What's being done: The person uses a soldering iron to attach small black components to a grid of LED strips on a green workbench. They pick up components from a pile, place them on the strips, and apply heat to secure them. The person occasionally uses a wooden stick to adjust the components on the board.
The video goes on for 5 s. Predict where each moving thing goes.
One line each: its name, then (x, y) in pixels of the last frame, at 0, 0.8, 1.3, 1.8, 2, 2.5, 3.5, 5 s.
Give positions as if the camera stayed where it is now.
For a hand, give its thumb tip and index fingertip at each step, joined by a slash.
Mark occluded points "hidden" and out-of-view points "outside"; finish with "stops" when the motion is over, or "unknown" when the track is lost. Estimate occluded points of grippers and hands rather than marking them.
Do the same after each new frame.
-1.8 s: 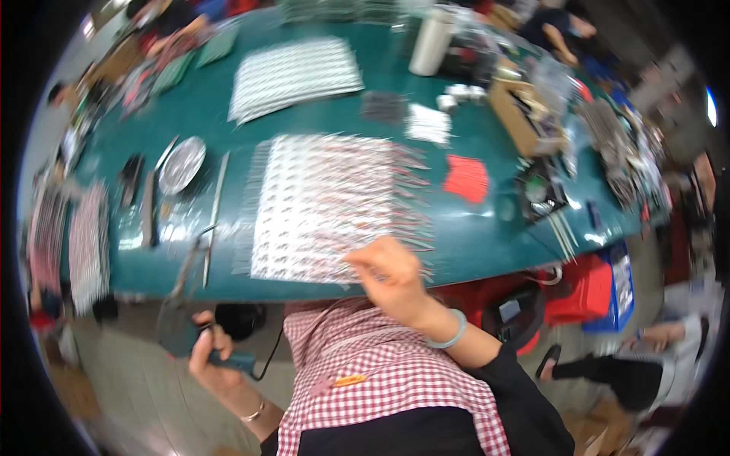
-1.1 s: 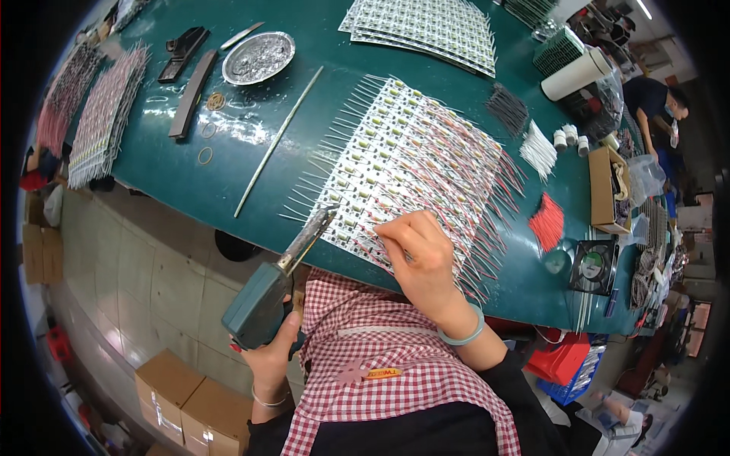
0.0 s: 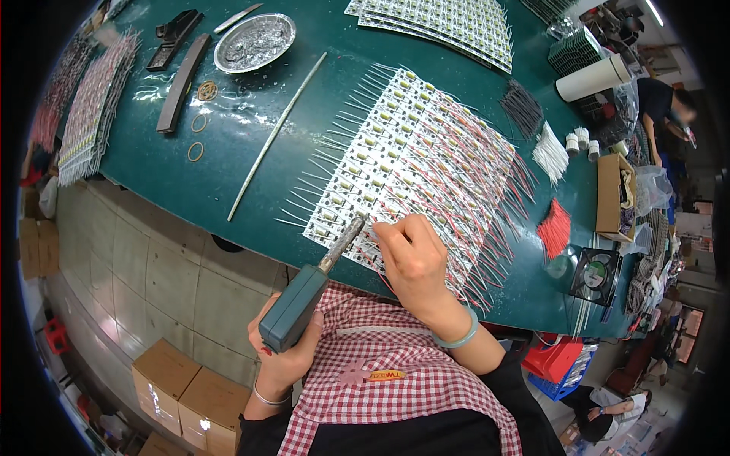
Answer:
dark green soldering gun: (300, 300) (300, 303) (286, 307) (283, 317) (291, 317) (299, 314) (285, 325) (219, 223)
left hand: (317, 316)/(307, 302) (316, 316)/(308, 305) (309, 321)/(296, 304) (304, 328)/(292, 313) (310, 331)/(299, 317) (313, 330)/(305, 321) (304, 339)/(294, 326) (240, 270)/(233, 259)
right hand: (381, 235)/(381, 228) (381, 236)/(379, 228) (382, 236)/(381, 231) (376, 252)/(374, 246) (376, 247)/(374, 241) (377, 246)/(372, 239) (368, 257)/(368, 253) (354, 264)/(356, 254)

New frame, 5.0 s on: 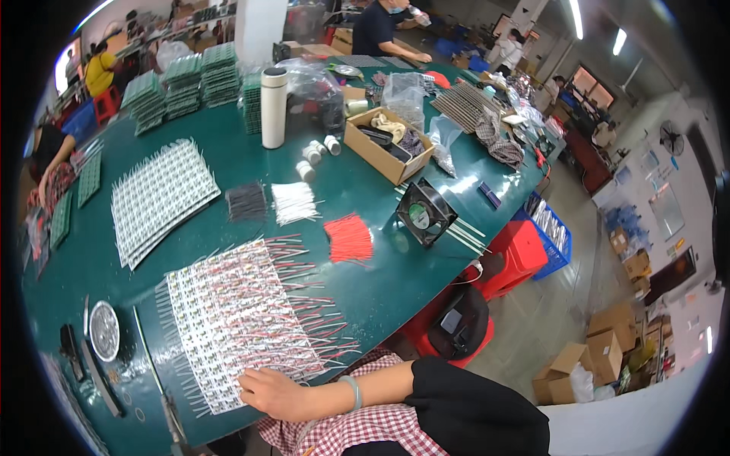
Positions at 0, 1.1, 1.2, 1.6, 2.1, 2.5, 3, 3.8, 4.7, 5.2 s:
dark green soldering gun: (178, 442) (106, 406) (108, 407) (111, 444) (102, 436) (107, 438) (101, 424) (91, 371) (91, 370) (97, 386)
left hand: outside/(207, 455) (120, 408)/(108, 414) (121, 401)/(106, 409) (113, 427)/(110, 431) (107, 422)/(107, 425) (116, 426)/(111, 423) (114, 412)/(113, 414) (111, 393)/(111, 399) (118, 394)/(119, 396) (125, 400)/(123, 401)
right hand: (256, 404)/(249, 399) (275, 402)/(270, 395) (280, 398)/(280, 391) (290, 347)/(301, 344) (276, 239)/(277, 236) (258, 238)/(252, 236) (247, 244)/(247, 238) (247, 232)/(247, 229) stops

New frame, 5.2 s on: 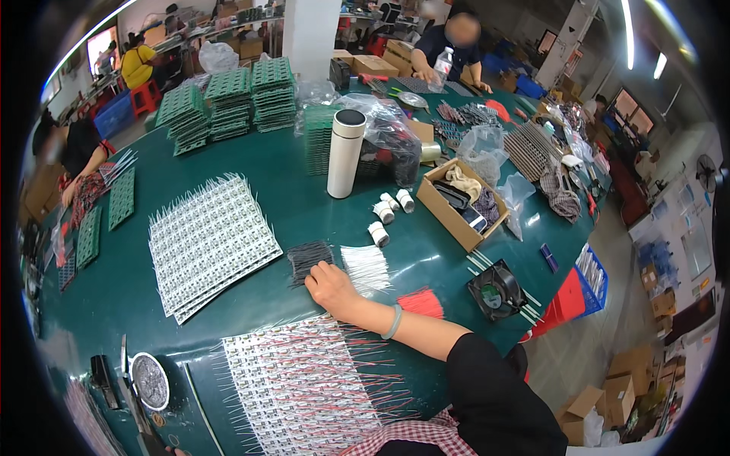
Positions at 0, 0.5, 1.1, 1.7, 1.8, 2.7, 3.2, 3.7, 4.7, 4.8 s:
dark green soldering gun: (149, 440) outside outside outside outside outside outside outside stops
small bunch of black wires: hidden hidden (316, 273) (313, 275) (312, 275) (299, 280) hidden hidden (297, 306) (293, 311)
left hand: (181, 454)/(178, 454) outside outside outside outside outside outside outside outside outside
right hand: (314, 289)/(313, 287) (318, 285)/(313, 282) (326, 278)/(317, 273) (327, 279)/(315, 276) (325, 278)/(314, 276) (312, 290)/(312, 290) (301, 308)/(302, 304) (304, 303)/(301, 299) (305, 304)/(297, 304) (301, 307)/(294, 307)

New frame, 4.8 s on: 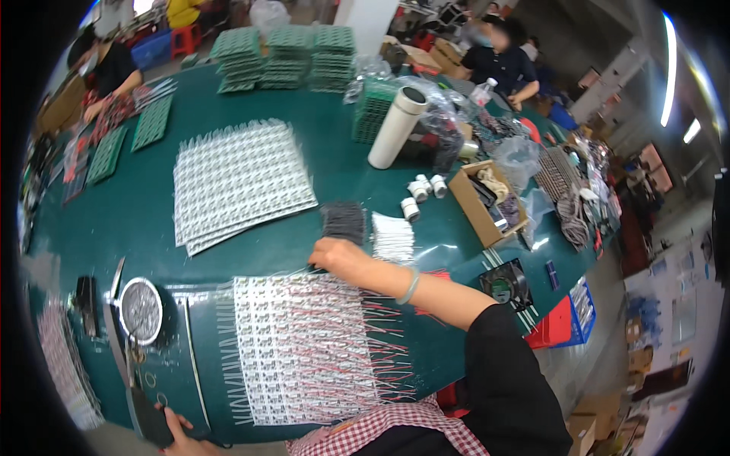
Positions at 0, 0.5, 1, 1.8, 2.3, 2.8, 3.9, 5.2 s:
dark green soldering gun: (148, 415) (138, 396) (135, 391) (133, 381) (135, 379) (134, 353) (132, 327) (140, 324)
small bunch of black wires: (313, 266) hidden hidden (294, 246) hidden hidden hidden hidden
left hand: (166, 410)/(154, 404) (166, 402)/(160, 405) (167, 399)/(155, 398) (164, 397)/(155, 400) (162, 394)/(156, 398) (161, 395)/(152, 395) (159, 391)/(150, 392) (158, 382)/(150, 385)
right hand: (322, 264)/(315, 262) (314, 264)/(311, 259) (313, 258)/(304, 248) (307, 250)/(298, 247) (297, 267)/(298, 260) (299, 269)/(298, 262) (293, 257)/(294, 250) (293, 255)/(295, 249)

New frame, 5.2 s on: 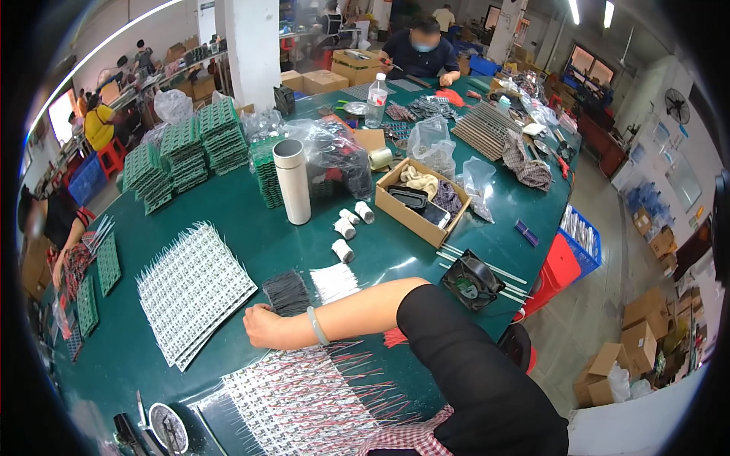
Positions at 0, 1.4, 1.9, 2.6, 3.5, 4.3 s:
dark green soldering gun: (173, 439) outside (240, 442) (256, 428) stops
left hand: outside outside (259, 443)/(246, 441) (270, 432)/(262, 432) stops
right hand: (267, 333)/(267, 327) (276, 330)/(268, 330) (270, 361)/(254, 363) (276, 369)/(257, 367) stops

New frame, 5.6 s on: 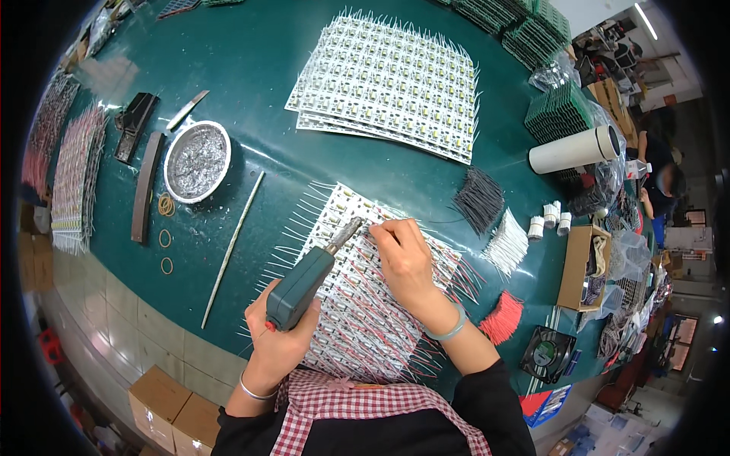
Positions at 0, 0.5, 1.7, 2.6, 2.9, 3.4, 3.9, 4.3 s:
dark green soldering gun: (303, 283) (308, 283) (291, 292) (303, 299) stops
small bunch of black wires: (383, 228) (383, 230) (392, 238) (374, 241) stops
left hand: (314, 302)/(306, 290) (317, 301)/(309, 293) (308, 310)/(298, 296) (312, 315)/(304, 309) (314, 316)/(305, 314) stops
right hand: (384, 245)/(375, 229) (386, 248)/(375, 231) (395, 253)/(390, 238) (378, 257)/(369, 243) stops

